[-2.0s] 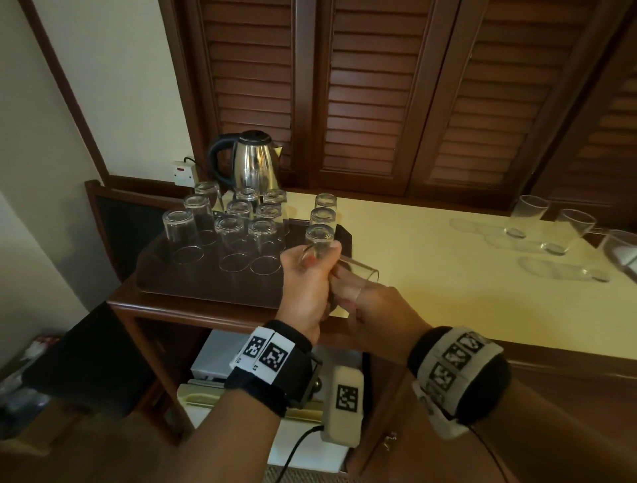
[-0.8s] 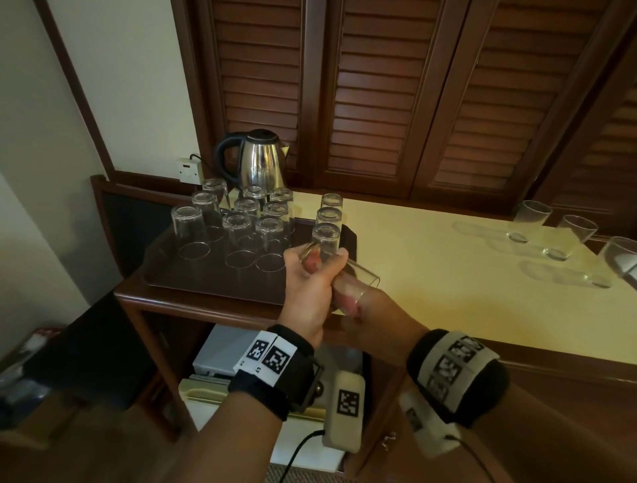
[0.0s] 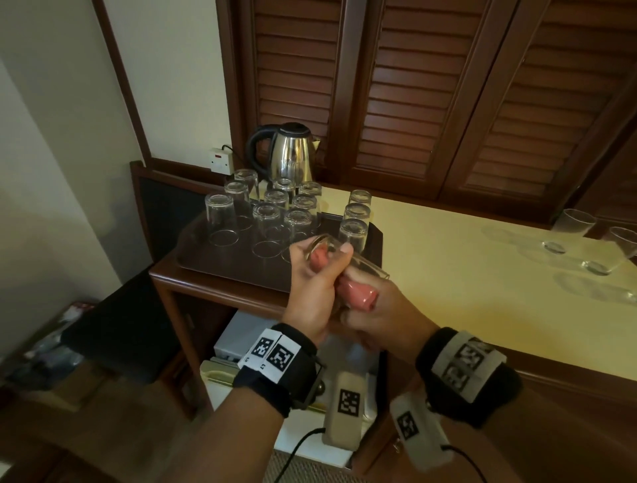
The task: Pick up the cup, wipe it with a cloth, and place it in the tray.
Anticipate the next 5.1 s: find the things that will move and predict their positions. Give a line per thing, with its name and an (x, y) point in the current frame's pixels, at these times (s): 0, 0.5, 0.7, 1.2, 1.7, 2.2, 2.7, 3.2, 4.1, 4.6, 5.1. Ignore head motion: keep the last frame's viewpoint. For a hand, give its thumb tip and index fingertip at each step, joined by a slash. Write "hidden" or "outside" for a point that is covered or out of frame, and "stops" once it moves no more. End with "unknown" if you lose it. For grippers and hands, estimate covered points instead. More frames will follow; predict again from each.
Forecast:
clear drinking glass: (346, 267) (324, 262) (316, 261) (313, 252) (309, 257) (307, 247) (313, 250) (309, 256) (304, 246) (299, 239) (256, 236)
red cloth: (350, 287) (330, 276) (318, 282) (321, 267) (312, 271) (314, 266) (320, 264) (311, 270) (312, 267) (309, 250) hidden
left hand: (350, 252)/(330, 244) (322, 240)/(302, 239) (315, 242)/(297, 239) (305, 230)/(290, 232) (305, 230)/(287, 239) (307, 229)/(287, 226) (302, 229)/(291, 231) (305, 229)/(288, 236) (302, 230)/(285, 231) (298, 224)/(279, 226) unknown
right hand: (333, 315)/(319, 288) (322, 300)/(296, 255) (310, 303)/(284, 252) (310, 293)/(287, 242) (308, 289)/(275, 259) (305, 286)/(278, 246) (314, 288)/(290, 235) (318, 289)/(276, 254) (304, 290)/(279, 239) (294, 272)/(288, 231) unknown

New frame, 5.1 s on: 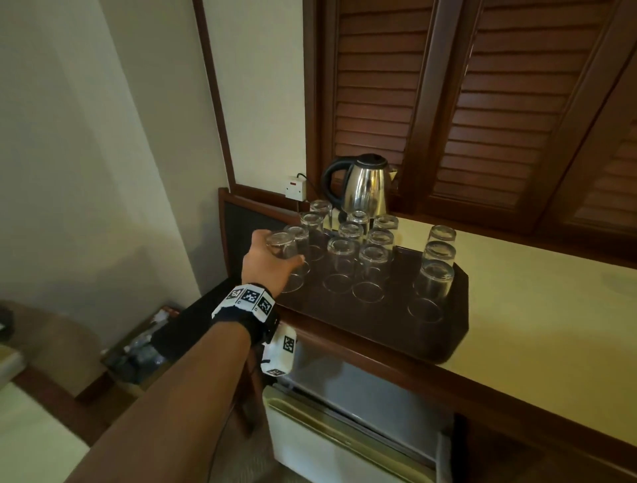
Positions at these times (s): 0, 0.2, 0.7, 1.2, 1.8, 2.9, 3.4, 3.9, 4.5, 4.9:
clear drinking glass: (332, 275) (315, 271) (281, 265) stops
clear drinking glass: outside outside outside outside hidden hidden (532, 350) (623, 328) outside (618, 304)
red cloth: hidden hidden hidden hidden hidden hidden (601, 355) outside outside outside

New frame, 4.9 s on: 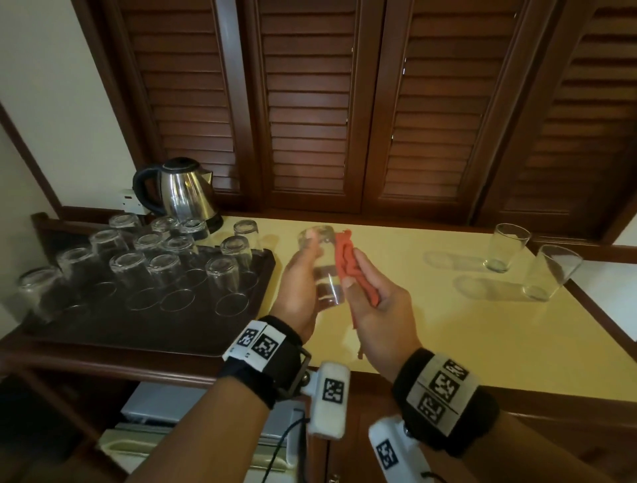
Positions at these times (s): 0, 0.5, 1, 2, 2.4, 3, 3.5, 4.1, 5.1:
clear drinking glass: (321, 266) (321, 270) (322, 263) (330, 265) (327, 266) (344, 275) (334, 270) (345, 264) (328, 272)
red cloth: (349, 265) (348, 263) (355, 262) (359, 251) (349, 250) (370, 242) (359, 247) (372, 254) (354, 263)
left hand: (324, 234)/(343, 248) (328, 240)/(345, 254) (337, 235)/(348, 248) (345, 245)/(340, 247) (333, 235)/(350, 247) (349, 245)/(354, 250) (336, 242)/(350, 249) (345, 237)/(352, 246) (335, 240)/(343, 252)
right hand: (347, 275)/(358, 240) (349, 269)/(349, 243) (354, 271)/(356, 238) (355, 258)/(359, 225) (349, 263)/(355, 229) (367, 250)/(368, 221) (360, 254)/(360, 224) (371, 252)/(371, 222) (354, 257)/(353, 230)

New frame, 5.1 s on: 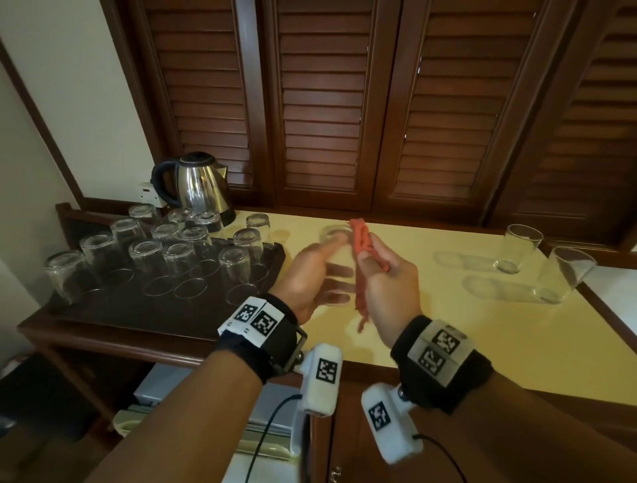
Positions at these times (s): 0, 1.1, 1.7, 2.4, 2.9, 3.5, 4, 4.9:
clear drinking glass: (336, 264) (345, 263) (344, 271) (340, 264) (341, 259) (367, 265) (351, 266) (349, 269)
red cloth: (362, 255) (368, 258) (368, 251) (364, 251) (368, 253) (394, 254) (375, 253) (375, 251)
left hand: (344, 232)/(351, 245) (350, 239)/(353, 249) (351, 246)/(348, 251) (341, 232)/(355, 244) (354, 229)/(360, 239) (373, 242)/(374, 247) (355, 236)/(361, 245) (363, 245)/(356, 249)
right hand: (362, 249)/(362, 222) (372, 250)/(378, 225) (367, 253)/(370, 229) (360, 259)/(371, 229) (370, 260)/(373, 231) (393, 252)/(395, 226) (376, 257)/(381, 229) (373, 253)/(372, 225)

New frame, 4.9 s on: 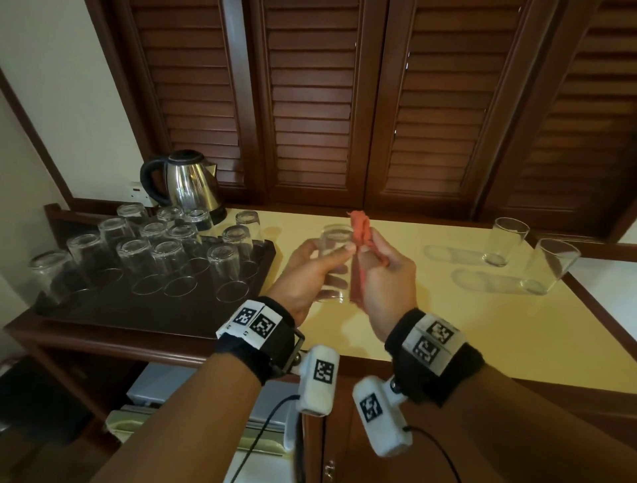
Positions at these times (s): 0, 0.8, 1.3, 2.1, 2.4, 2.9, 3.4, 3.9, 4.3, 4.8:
clear drinking glass: (335, 263) (337, 262) (327, 270) (342, 277) (336, 274) (335, 278) (332, 277) (333, 274) (333, 268) (332, 269)
red cloth: (360, 244) (362, 245) (342, 249) (352, 258) (342, 253) (338, 254) (335, 256) (338, 255) (332, 254) (330, 256)
left hand: (349, 238)/(343, 243) (347, 238)/(337, 238) (349, 285)/(326, 252) (352, 295)/(337, 255) (348, 290)/(333, 245) (345, 297)/(329, 252) (345, 295)/(327, 255) (347, 292)/(329, 252) (352, 281)/(335, 245) (351, 278)/(330, 248)
right hand: (358, 246)/(357, 219) (363, 246)/(361, 219) (358, 252)/(338, 241) (371, 268)/(348, 256) (362, 263)/(339, 254) (358, 263)/(334, 255) (359, 268)/(333, 258) (359, 264)/(333, 256) stops

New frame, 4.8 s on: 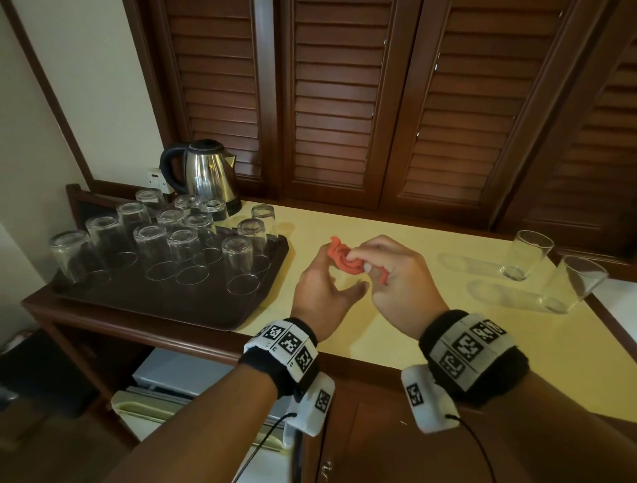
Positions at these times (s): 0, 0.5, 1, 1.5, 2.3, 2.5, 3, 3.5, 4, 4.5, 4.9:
clear drinking glass: (346, 271) (315, 267) (322, 275) (295, 285) (230, 273) (219, 273) (208, 278) (200, 287) (194, 290) (208, 273) (212, 273)
red cloth: (347, 258) (344, 278) (331, 303) (304, 299) (229, 284) (215, 293) (197, 295) (174, 315) (173, 311) (195, 291) (209, 293)
left hand: (366, 282)/(346, 249) (303, 246)/(303, 254) (320, 263)/(306, 265) (292, 262)/(274, 267) (227, 252)/(211, 250) (215, 250)/(200, 247) (207, 262)/(190, 255) (192, 260)/(187, 259) (190, 272)/(181, 269) (201, 253)/(190, 252) (206, 252)/(199, 252)
right hand: (373, 267)/(347, 258) (342, 283)/(339, 269) (329, 321)/(307, 269) (299, 328)/(275, 292) (223, 319)/(196, 286) (217, 315)/(178, 287) (191, 328)/(163, 297) (149, 341)/(150, 312) (158, 336)/(137, 306) (192, 320)/(157, 282) (214, 315)/(174, 281)

